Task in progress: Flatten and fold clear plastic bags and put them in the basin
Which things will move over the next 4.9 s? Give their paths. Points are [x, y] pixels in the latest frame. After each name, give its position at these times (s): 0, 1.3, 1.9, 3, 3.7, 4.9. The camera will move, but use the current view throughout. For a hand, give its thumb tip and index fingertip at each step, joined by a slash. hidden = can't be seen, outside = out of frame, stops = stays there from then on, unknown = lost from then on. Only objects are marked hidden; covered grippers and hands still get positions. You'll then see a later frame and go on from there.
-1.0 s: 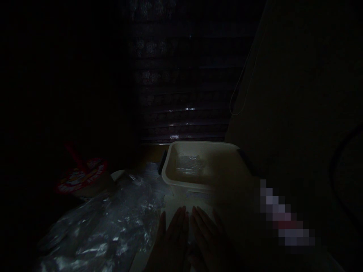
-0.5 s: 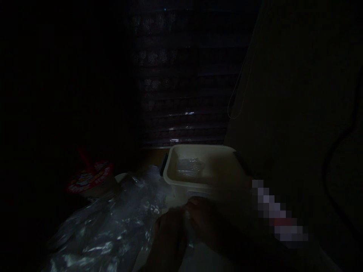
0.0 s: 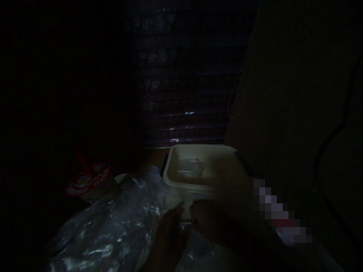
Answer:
small folded clear plastic bag: [194, 240] [191, 237] [188, 227] [180, 226] [177, 229] [181, 228]
left hand: [182, 230]/[182, 207] [178, 219]/[179, 224] [179, 220]/[181, 229] [167, 214]/[171, 219] [161, 169]/[160, 163] [148, 180]/[147, 178]
right hand: [193, 224]/[193, 221] [201, 234]/[196, 222] [187, 217]/[193, 223] [186, 207]/[189, 219] [186, 209]/[187, 220] [187, 210]/[189, 221]

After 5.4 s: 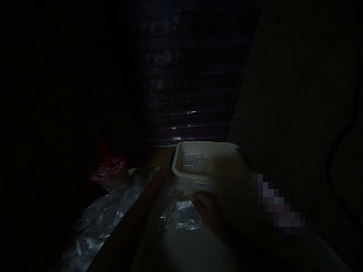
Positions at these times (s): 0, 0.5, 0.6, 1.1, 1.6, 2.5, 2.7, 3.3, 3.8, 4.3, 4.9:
small folded clear plastic bag: [188, 215] [189, 212] [192, 212] [206, 217] [199, 217] [203, 220] [207, 218] [205, 233] [204, 237] [201, 236] [200, 233]
left hand: [178, 162]/[177, 158] [165, 171]/[166, 171] [165, 179]/[169, 179] [201, 230]/[203, 209] [205, 237]/[205, 210] [208, 239]/[203, 212] [204, 234]/[202, 212] [197, 226]/[195, 205] [196, 220]/[197, 228] [193, 220]/[197, 225] [192, 216]/[193, 224]
right hand: [192, 197]/[197, 210] [193, 198]/[196, 209] [197, 198]/[199, 209] [211, 213]/[206, 207] [201, 238]/[196, 209] [211, 230]/[203, 210] [216, 215]/[208, 208] [210, 223]/[209, 223] [199, 218]/[197, 220] [201, 222]/[201, 225] [209, 217]/[211, 225]

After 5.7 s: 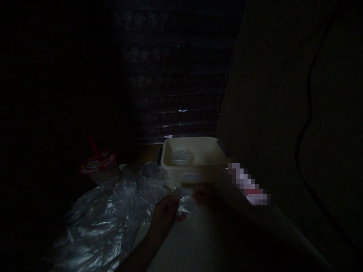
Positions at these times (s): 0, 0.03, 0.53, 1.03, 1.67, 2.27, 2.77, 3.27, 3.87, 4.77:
small folded clear plastic bag: [185, 201] [186, 201] [186, 197] [182, 152] [182, 155] stops
left hand: [181, 197]/[183, 208] [182, 197]/[183, 208] [175, 196]/[178, 202] [166, 199]/[168, 188] [169, 200]/[170, 190] [172, 205]/[179, 200] [158, 194]/[163, 187] [163, 196]/[165, 188] [159, 194]/[161, 189] [159, 193]/[162, 188]
right hand: [192, 197]/[199, 202] [192, 196]/[199, 202] [194, 193]/[194, 198] [189, 146]/[193, 148] unknown

